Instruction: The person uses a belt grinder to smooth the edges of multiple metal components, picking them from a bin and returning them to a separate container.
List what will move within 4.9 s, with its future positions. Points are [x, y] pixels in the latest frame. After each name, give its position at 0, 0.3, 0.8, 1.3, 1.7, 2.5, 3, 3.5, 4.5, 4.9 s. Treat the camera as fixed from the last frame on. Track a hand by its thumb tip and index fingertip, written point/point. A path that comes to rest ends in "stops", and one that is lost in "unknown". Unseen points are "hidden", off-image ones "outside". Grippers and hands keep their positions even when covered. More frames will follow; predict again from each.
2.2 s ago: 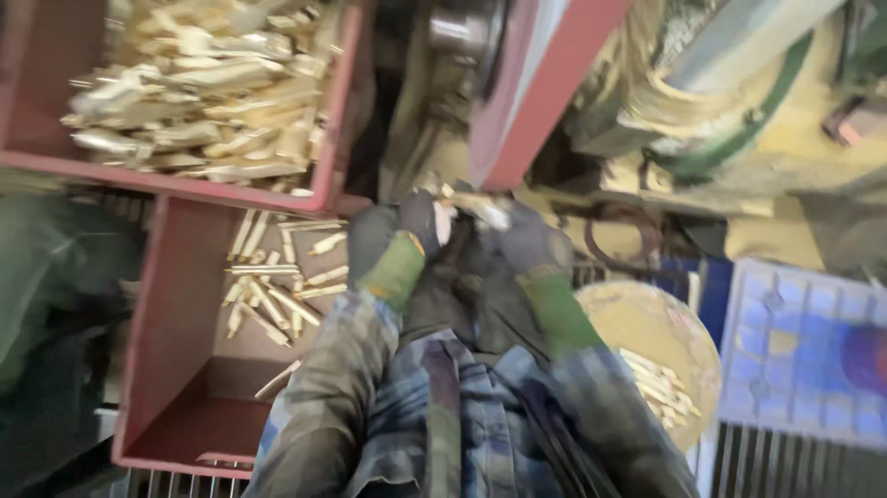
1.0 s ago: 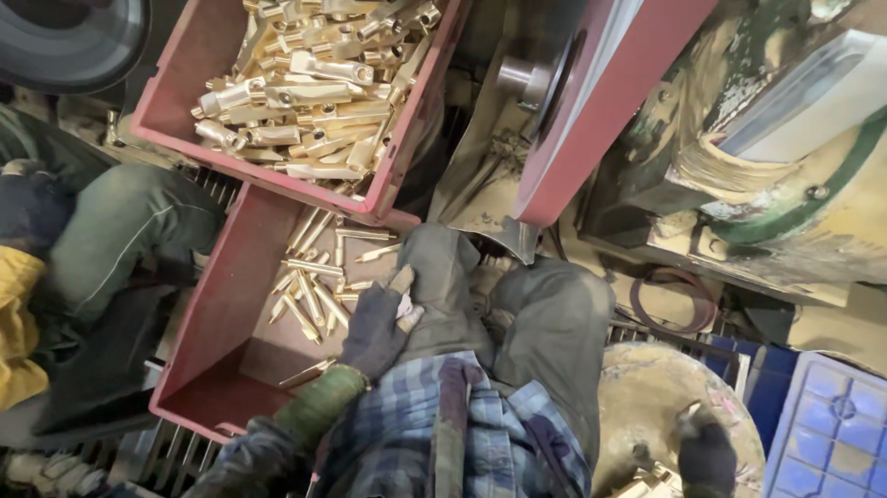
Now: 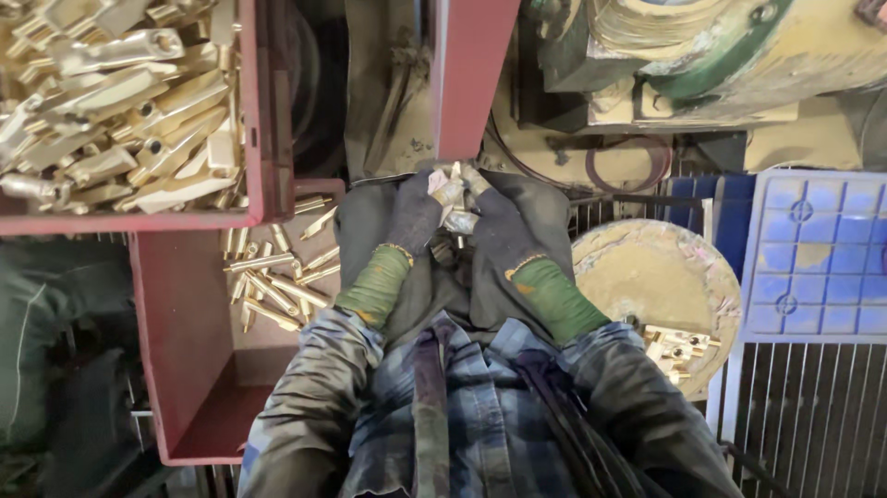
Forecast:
brass handle piece: [456, 198] [457, 195] [465, 194] [456, 197] [441, 178] [449, 169] [448, 174] [451, 233] [459, 184] [456, 174]
left hand: [457, 186]/[456, 176] [458, 181]/[463, 174] [454, 202]/[455, 191] [437, 229]/[420, 196] [427, 201]/[418, 189] [413, 166]/[417, 165] [449, 175]/[457, 175] [415, 242]/[423, 220] [430, 211]/[418, 187] [433, 193]/[437, 184]
right hand: [453, 219]/[455, 173] [453, 211]/[454, 170] [475, 229]/[485, 182] [510, 178]/[495, 149] [477, 168]/[469, 158] [480, 193]/[489, 176] [449, 198]/[470, 184] [485, 260]/[495, 221] [508, 174]/[491, 168] [504, 172]/[498, 158]

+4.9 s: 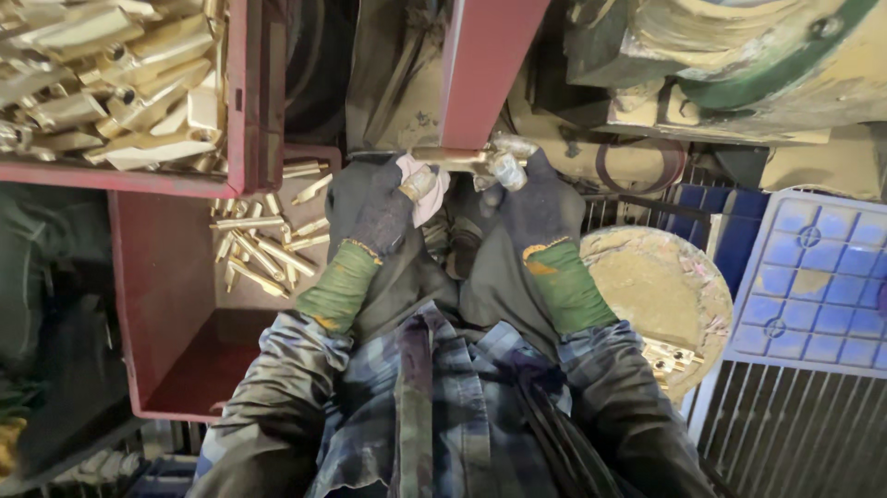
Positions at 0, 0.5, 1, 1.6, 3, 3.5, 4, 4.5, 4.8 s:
brass handle piece: [452, 158] [458, 158] [450, 159] [476, 235] [460, 159] [474, 179] [491, 202] [436, 247] [448, 177]
left hand: [427, 176]/[431, 167] [430, 153]/[425, 163] [426, 173]/[421, 183] [420, 246]/[431, 211] [431, 158]/[448, 169] [429, 159]/[445, 168] [440, 230]/[448, 209] [416, 192]/[413, 180] [409, 137]/[416, 142]
right hand: [501, 159]/[497, 144] [504, 155]/[497, 149] [498, 163]/[495, 150] [529, 242]/[523, 199] [501, 136]/[491, 151] [503, 139]/[494, 153] [521, 175]/[491, 176] [505, 275]/[466, 206] [463, 210]/[469, 177]

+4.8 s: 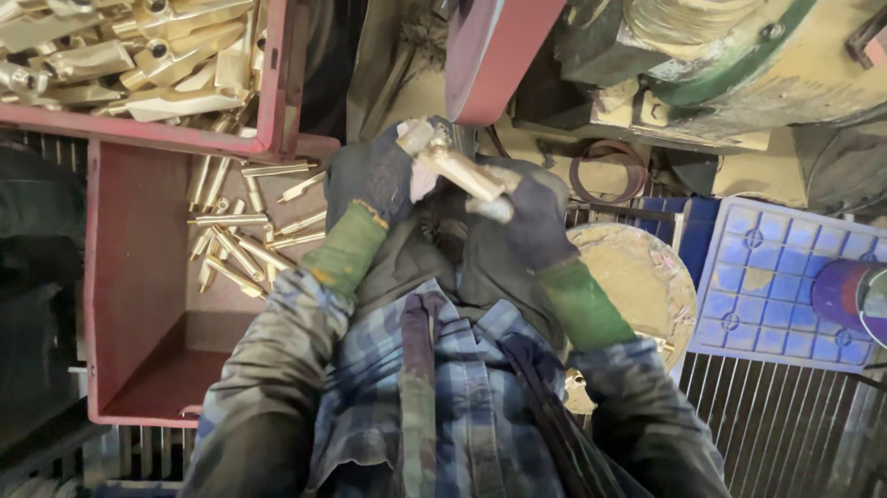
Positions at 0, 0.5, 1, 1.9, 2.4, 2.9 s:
brass handle piece: [463, 172] [443, 147] [438, 159] [443, 160] outside outside
left hand: [419, 132]/[425, 138] [406, 118]/[416, 128] [398, 132]/[409, 133] [426, 155]/[419, 149] outside [344, 169]/[343, 156]
right hand: [473, 205]/[479, 174] [481, 187]/[486, 178] [478, 182]/[475, 182] [477, 177]/[468, 170] [595, 343]/[602, 329] [594, 338]/[607, 328]

